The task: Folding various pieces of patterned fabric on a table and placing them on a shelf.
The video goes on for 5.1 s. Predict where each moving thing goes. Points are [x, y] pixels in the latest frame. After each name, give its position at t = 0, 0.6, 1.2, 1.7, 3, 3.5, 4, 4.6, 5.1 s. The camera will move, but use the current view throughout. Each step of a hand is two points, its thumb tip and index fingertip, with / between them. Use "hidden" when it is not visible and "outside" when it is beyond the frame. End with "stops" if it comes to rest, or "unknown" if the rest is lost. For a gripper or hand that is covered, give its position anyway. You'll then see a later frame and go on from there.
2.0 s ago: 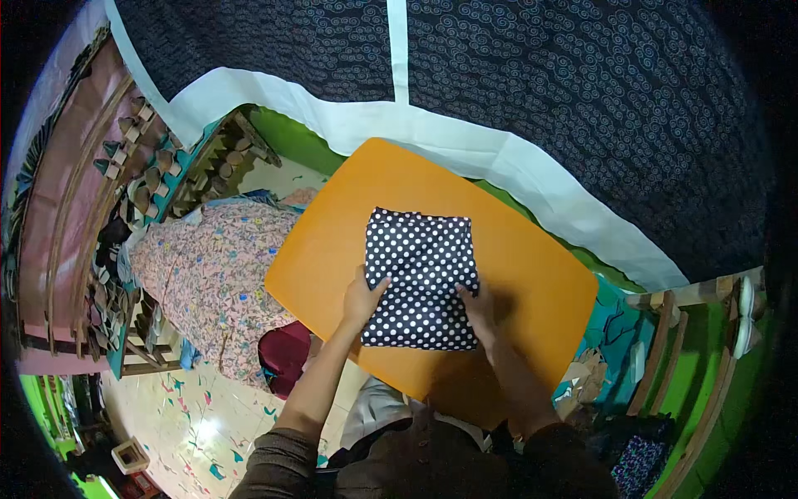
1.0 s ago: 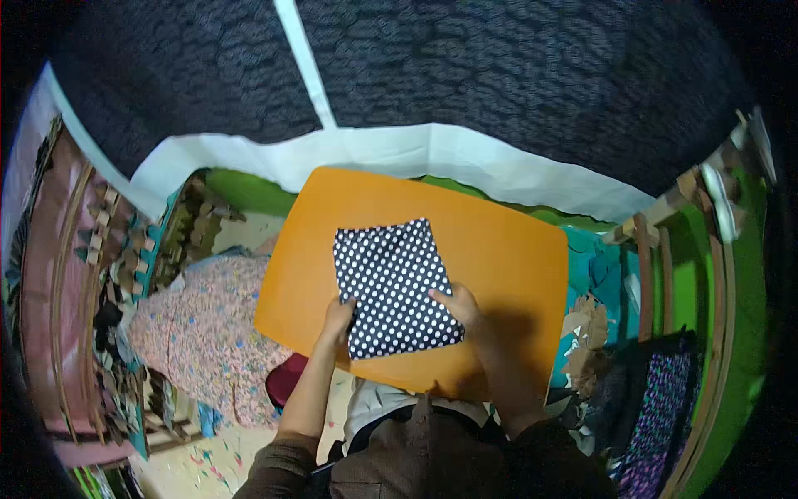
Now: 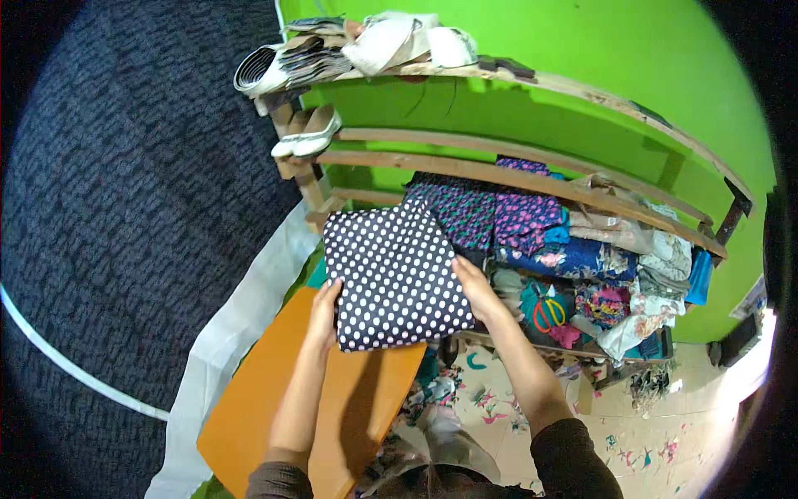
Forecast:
black and white polka dot fabric: [393, 277] [431, 215] [444, 203] [451, 212] [436, 209] stops
left hand: [339, 281]/[346, 278] [382, 199]/[378, 188] [410, 187]/[402, 190] [421, 188]/[414, 183] [422, 243]/[416, 226] [317, 456]/[293, 453] outside outside outside
right hand: [454, 259]/[442, 257] [480, 197]/[470, 192] [484, 210]/[485, 197] [491, 220]/[501, 209] [440, 248]/[443, 229] [320, 432]/[302, 416] outside outside outside

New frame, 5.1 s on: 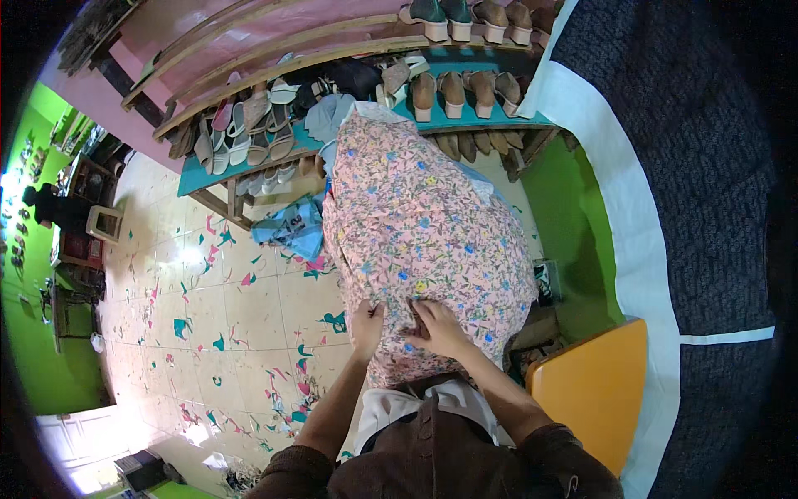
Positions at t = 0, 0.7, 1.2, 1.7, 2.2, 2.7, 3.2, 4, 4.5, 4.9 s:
pink floral fabric: [421, 243] [416, 316] [401, 425] [404, 498] outside [462, 489] [491, 494] [512, 457] [512, 469] [503, 491]
left hand: [382, 304]/[373, 312] [393, 421]/[380, 411] [367, 484]/[379, 460] outside outside [490, 498]/[499, 491] outside [570, 462]/[567, 455] [567, 469]/[575, 447] [530, 468]/[554, 459]
right hand: [412, 334]/[416, 304] [433, 382]/[443, 358] [429, 488]/[447, 484] outside outside outside outside [487, 488]/[524, 479] outside outside

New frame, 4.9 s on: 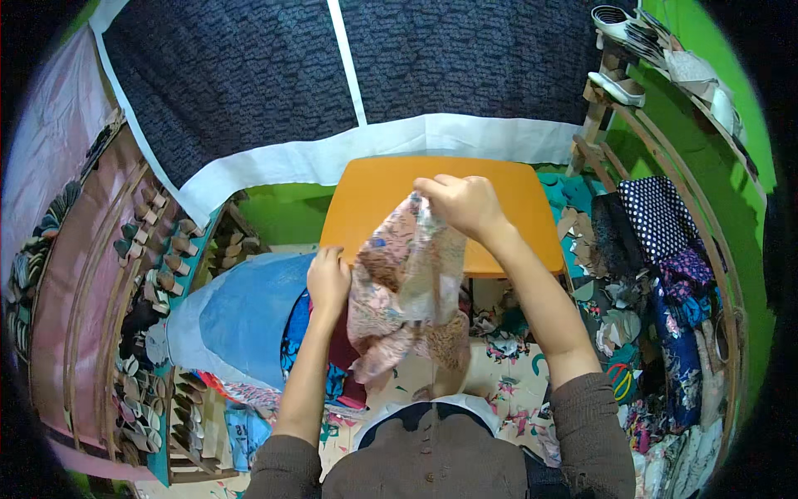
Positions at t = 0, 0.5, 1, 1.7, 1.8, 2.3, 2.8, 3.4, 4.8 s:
pink floral fabric: [407, 287] [416, 308] [384, 285] [384, 336] [389, 348] [429, 404] [490, 436] [482, 453] [355, 397]
left hand: [354, 259]/[340, 237] [371, 233]/[373, 225] [310, 226]/[318, 206] [341, 291]/[359, 261] [341, 311]/[358, 280] [316, 417]/[314, 383] [451, 421]/[430, 370] [480, 415]/[473, 410] [197, 361]/[210, 344]
right hand: [429, 198]/[418, 189] [429, 301]/[438, 256] [480, 267]/[478, 263] [409, 339]/[406, 325] [426, 336]/[419, 331] [528, 296]/[525, 286] [506, 355]/[503, 354] [487, 387]/[489, 380] [486, 374]/[483, 366]

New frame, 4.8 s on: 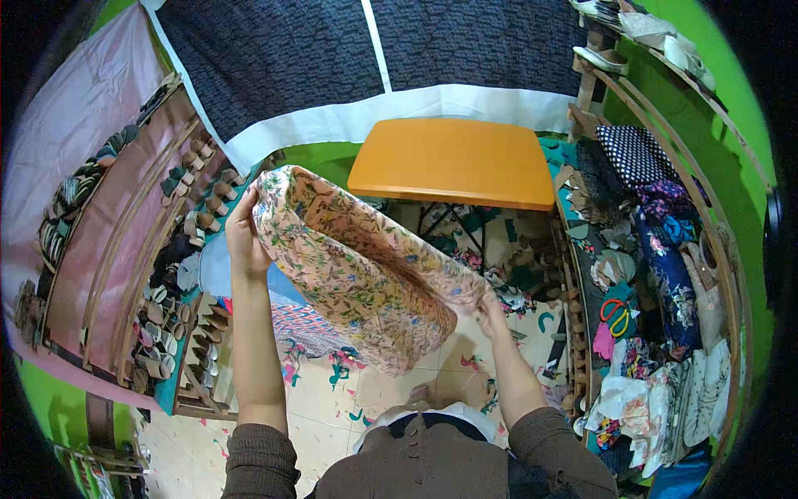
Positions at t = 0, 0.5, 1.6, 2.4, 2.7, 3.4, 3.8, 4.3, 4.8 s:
pink floral fabric: [362, 274] [383, 271] [417, 256] [458, 206] [457, 168] [454, 130] [458, 149] [457, 167] [462, 172]
left hand: [250, 190]/[264, 176] [255, 229]/[265, 221] [306, 221]/[307, 228] [346, 176]/[339, 168] [353, 144]/[350, 139] [379, 102]/[375, 105] [394, 120]/[383, 117] [440, 167]/[431, 156] [435, 162]/[431, 155]
right hand: [484, 296]/[482, 290] [535, 205]/[530, 202] [559, 183]/[558, 190] [558, 135]/[551, 128] [545, 108]/[541, 99] [516, 78]/[514, 75] [495, 115]/[496, 99] [474, 150]/[476, 139] [460, 190]/[466, 176]

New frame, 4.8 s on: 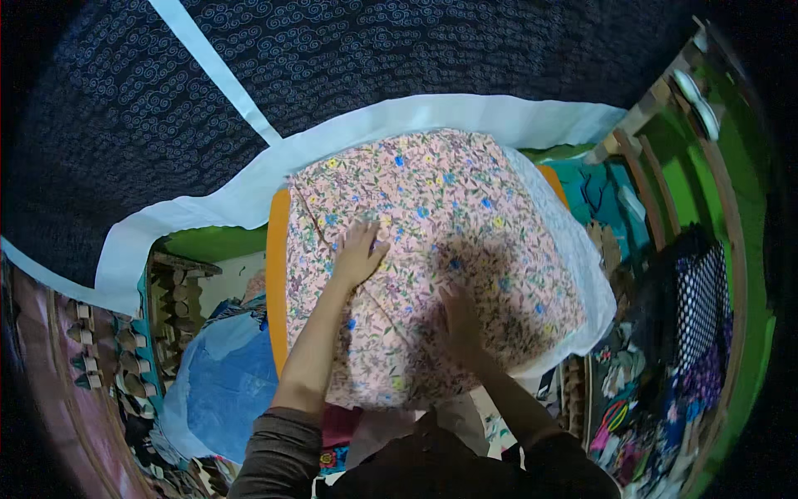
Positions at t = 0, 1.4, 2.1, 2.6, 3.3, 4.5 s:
pink floral fabric: [434, 268] [425, 297] [450, 279] [451, 285] [460, 292] [437, 261]
left hand: [385, 251]/[374, 230] [320, 213]/[309, 189] [371, 326]/[360, 303] [375, 343]/[377, 324] [395, 378]/[409, 364] [373, 178]/[370, 170]
right hand: [437, 310]/[443, 285] [495, 200]/[497, 191] [464, 373]/[473, 365] [498, 357]/[497, 355] [487, 376]/[508, 357] [463, 202]/[464, 209]

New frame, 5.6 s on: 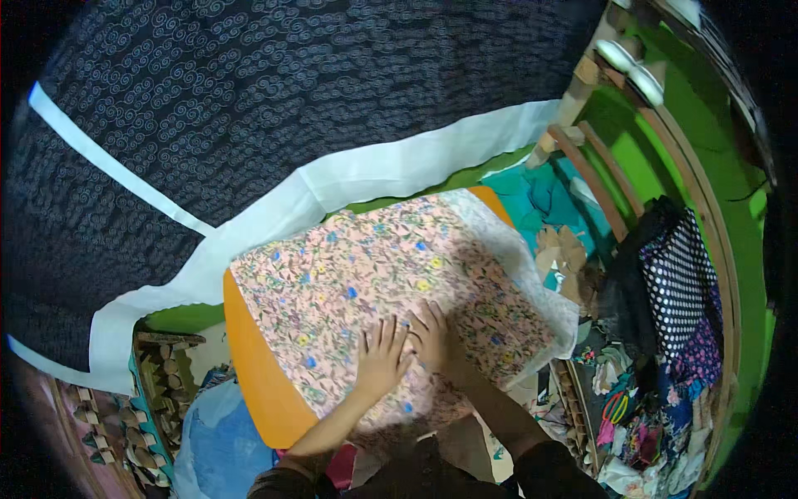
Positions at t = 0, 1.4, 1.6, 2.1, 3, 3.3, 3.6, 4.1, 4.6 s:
pink floral fabric: [399, 312] [408, 321] [413, 329] [416, 329] [380, 328] [379, 316] [389, 296] [368, 312] [368, 316]
left hand: [409, 351]/[400, 322] [475, 385]/[474, 370] [513, 354]/[507, 346] [481, 335]/[485, 338] [478, 417]/[472, 419] [463, 423]/[457, 422] [415, 423]/[402, 413] [370, 431]/[358, 432] [409, 429]/[369, 407]
right hand: [413, 333]/[411, 310] [534, 309]/[538, 297] [527, 331]/[522, 324] [528, 355]/[524, 339] [464, 210]/[448, 216] [462, 187]/[461, 195] [487, 170]/[495, 174] [414, 201]/[402, 186] [427, 365]/[416, 359]

